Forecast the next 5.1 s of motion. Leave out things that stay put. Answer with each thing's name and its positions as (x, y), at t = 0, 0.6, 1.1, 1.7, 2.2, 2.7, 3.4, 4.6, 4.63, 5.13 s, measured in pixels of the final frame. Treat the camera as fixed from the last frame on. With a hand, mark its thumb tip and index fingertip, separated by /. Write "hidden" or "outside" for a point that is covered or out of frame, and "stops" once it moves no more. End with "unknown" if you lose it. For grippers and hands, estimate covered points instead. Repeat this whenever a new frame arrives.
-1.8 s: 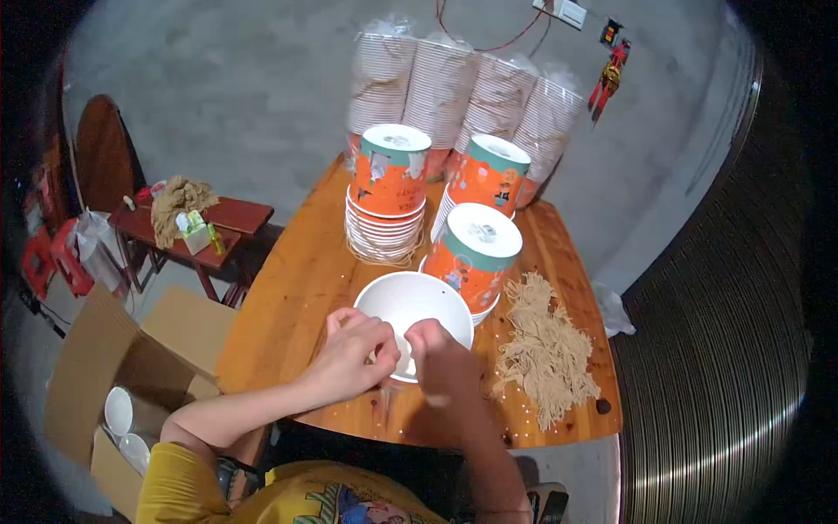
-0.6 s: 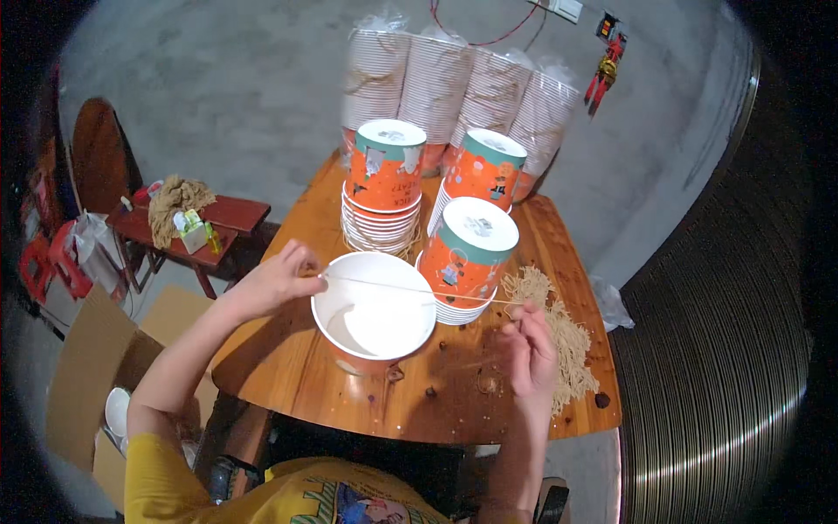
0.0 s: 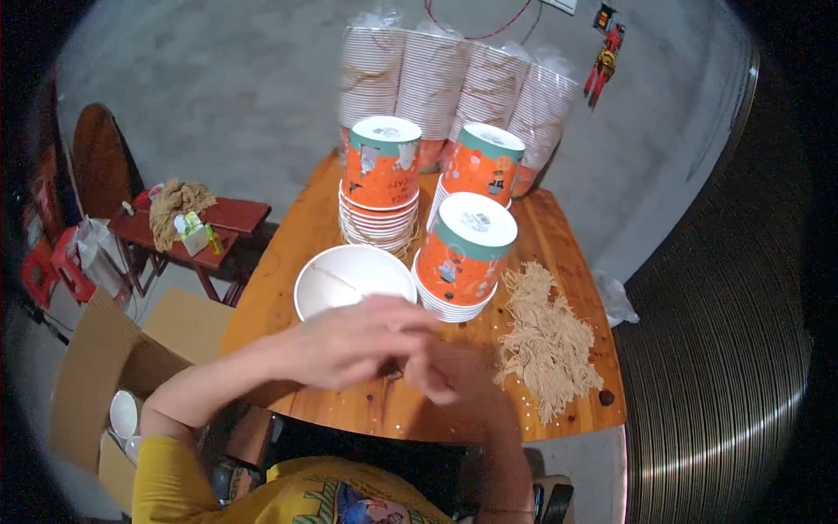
piece of tan twine: (354, 291) (402, 341) (426, 333) (387, 296) (385, 298) (384, 299) (396, 308) (410, 311) (413, 312) (409, 318)
left hand: (383, 353)/(416, 348) (385, 340)/(387, 322) (405, 337)/(402, 321) (371, 348)/(392, 312) (364, 354)/(389, 313) (379, 330)/(391, 317) (392, 297)/(389, 305) (410, 322)/(406, 329) (411, 321)/(407, 329) (403, 327)/(406, 327)
right hand: (418, 372)/(417, 371) (427, 371)/(437, 386) (428, 338)/(426, 341) (402, 344)/(406, 344) (398, 341)/(404, 340) (395, 336)/(400, 334) (402, 335)/(405, 325) (412, 316)/(415, 307) (414, 318)/(418, 310) (418, 330)/(423, 324)

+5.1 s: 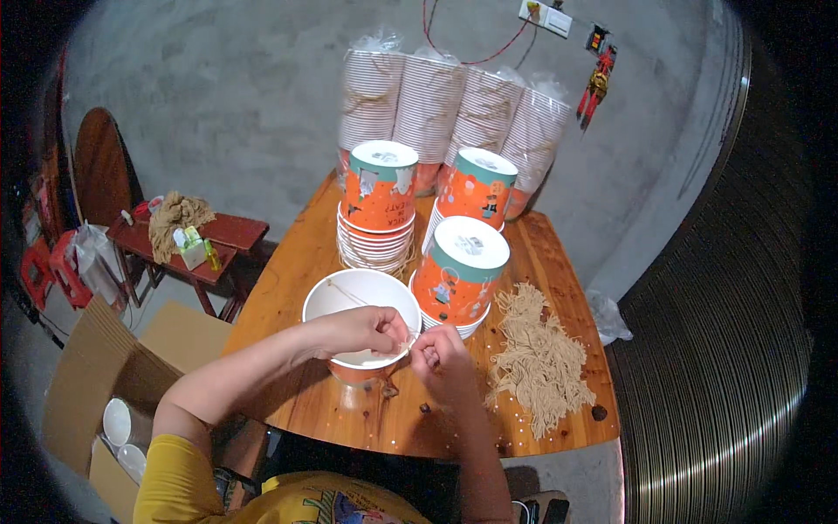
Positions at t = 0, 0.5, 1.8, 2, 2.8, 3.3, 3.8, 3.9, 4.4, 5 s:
left hand: (401, 347)/(404, 346) (404, 349)/(408, 343) (404, 349)/(405, 333) (402, 346)/(403, 329) (397, 342)/(396, 333) (398, 343)/(398, 333) (403, 345)/(405, 320) (404, 345)/(405, 320) (404, 347)/(403, 321) (399, 348)/(406, 329)

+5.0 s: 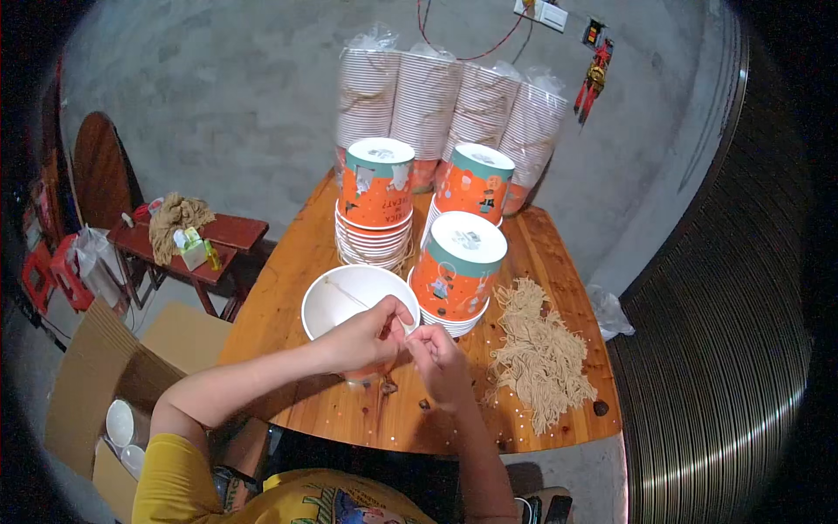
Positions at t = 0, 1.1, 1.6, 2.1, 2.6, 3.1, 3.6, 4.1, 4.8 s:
orange and teal paper bucket: (360, 318) (362, 317) (358, 319) (360, 319) (329, 329) (319, 166) (385, 141) (384, 169) (379, 180)
orange and teal paper bucket: (458, 266) (458, 266) (458, 266) (458, 266) (458, 266) (458, 266) (458, 266) (454, 262) (473, 216)
piece of tan twine: (403, 335) (402, 348) (383, 324) (372, 307) (358, 330) hidden hidden hidden hidden
left hand: (399, 344)/(406, 325) (398, 341)/(394, 337) (380, 370)/(371, 354) (366, 358)/(359, 351) (327, 332)/(321, 333) (263, 129)/(270, 113) (364, 147)/(354, 108) (366, 171)/(353, 134) (417, 246)/(423, 238)
right hand: (411, 341)/(414, 341) (412, 350)/(417, 343) (425, 349)/(422, 341) (374, 341)/(375, 335) (388, 346)/(394, 345) (381, 202)/(370, 208) (388, 207)/(380, 208) (453, 266)/(472, 235) (497, 230)/(503, 222)

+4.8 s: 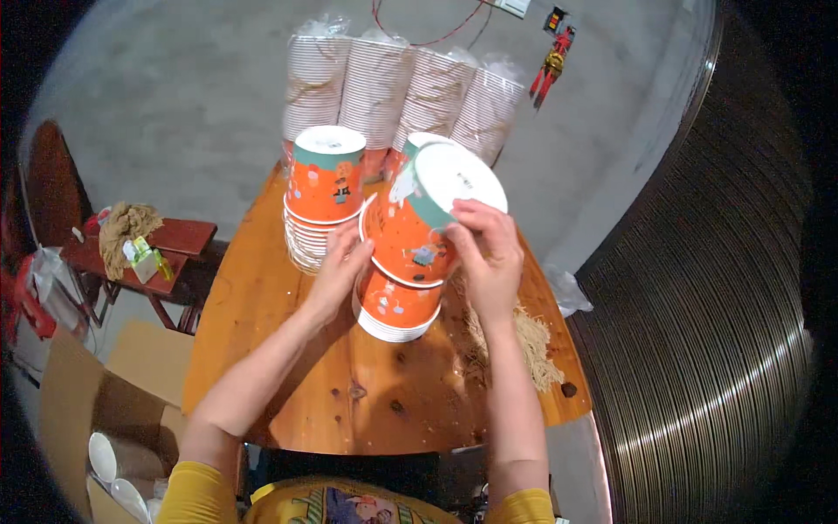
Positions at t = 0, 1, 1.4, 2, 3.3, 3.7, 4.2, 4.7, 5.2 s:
orange and teal paper bucket: (429, 214) (316, 339) (322, 331) (320, 337) (316, 334) (315, 333) (314, 330) (318, 333) (319, 335)
piece of tan twine: hidden (460, 324) (443, 379) (326, 416) (336, 388) (337, 385) (349, 358) (366, 354) (360, 364)
left hand: (372, 247)/(376, 237) (344, 391)/(338, 383) (329, 393)/(337, 373) (321, 421)/(333, 407) (328, 375)/(335, 364) (341, 372)/(339, 370) (348, 348)/(345, 342) (356, 362)/(359, 354) (363, 366)/(363, 369)
right hand: (457, 229)/(464, 221) (462, 329)/(465, 330) (438, 392)/(444, 386) (325, 414)/(321, 414) (349, 381)/(353, 382) (349, 379)/(352, 379) (358, 364)/(359, 358) (369, 360)/(369, 355) (366, 358)/(372, 354)

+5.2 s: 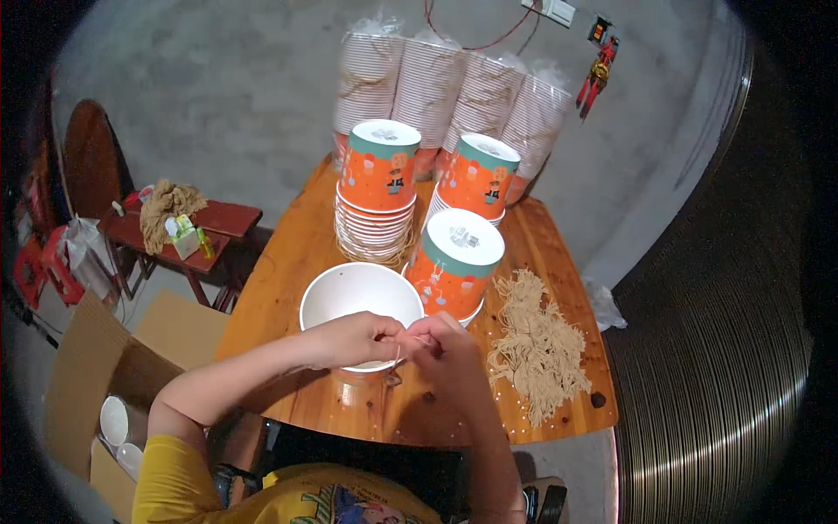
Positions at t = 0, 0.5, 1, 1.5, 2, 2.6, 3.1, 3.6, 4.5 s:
left hand: (402, 351)/(401, 355) (401, 348)/(405, 355) (402, 344)/(405, 347) (390, 353)/(402, 343) (394, 353)/(403, 335) (389, 346)/(384, 342) (391, 352)/(395, 330) (396, 352)/(397, 318) (394, 352)/(399, 322)
right hand: (407, 343)/(413, 340) (408, 359)/(412, 362) (399, 357)/(398, 361) (407, 355)/(408, 352) (400, 353)/(407, 354) (400, 357)/(406, 353) (400, 355)/(408, 354) (409, 358)/(413, 348) (414, 354)/(417, 349)

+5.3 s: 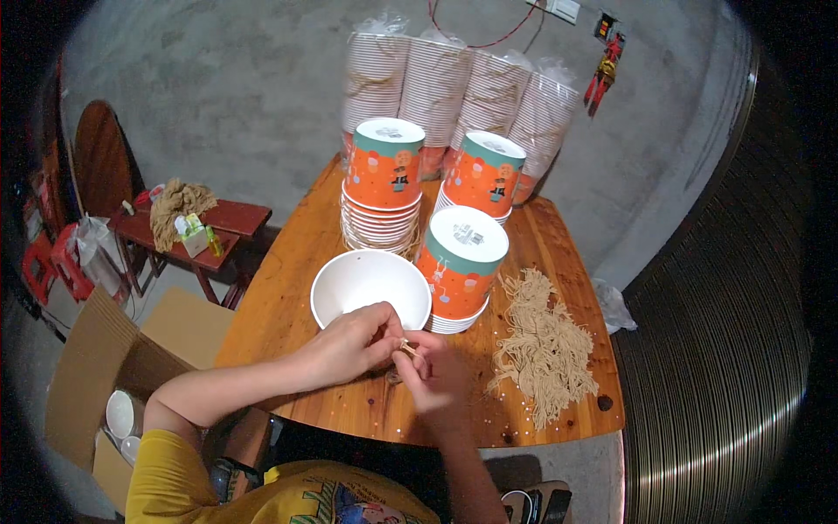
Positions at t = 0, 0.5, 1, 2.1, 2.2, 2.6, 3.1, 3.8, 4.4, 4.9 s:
orange and teal paper bucket: (371, 304) (375, 305) (378, 309) (382, 316) (381, 319) (368, 321) (372, 322) (361, 313) stops
piece of tan twine: (407, 348) (411, 357) (407, 363) (388, 354) (377, 343) (360, 344) (371, 323) (394, 310) (400, 318) (413, 316)
left hand: (395, 341)/(389, 335) (389, 342)/(391, 330) (386, 342)/(395, 332) (352, 363)/(350, 352) (343, 361)/(342, 350) (352, 343)/(342, 343) (325, 353)/(327, 347) (322, 306)/(335, 287) (417, 367)/(416, 353) (423, 374)/(421, 384)
right hand: (403, 354)/(407, 342) (405, 360)/(413, 349) (406, 366)/(411, 361) (417, 350)/(416, 342) (396, 340)/(396, 331) (365, 332)/(369, 332) (398, 310)/(401, 309) (472, 325)/(471, 310) (457, 327)/(456, 317) (472, 333)/(471, 322)

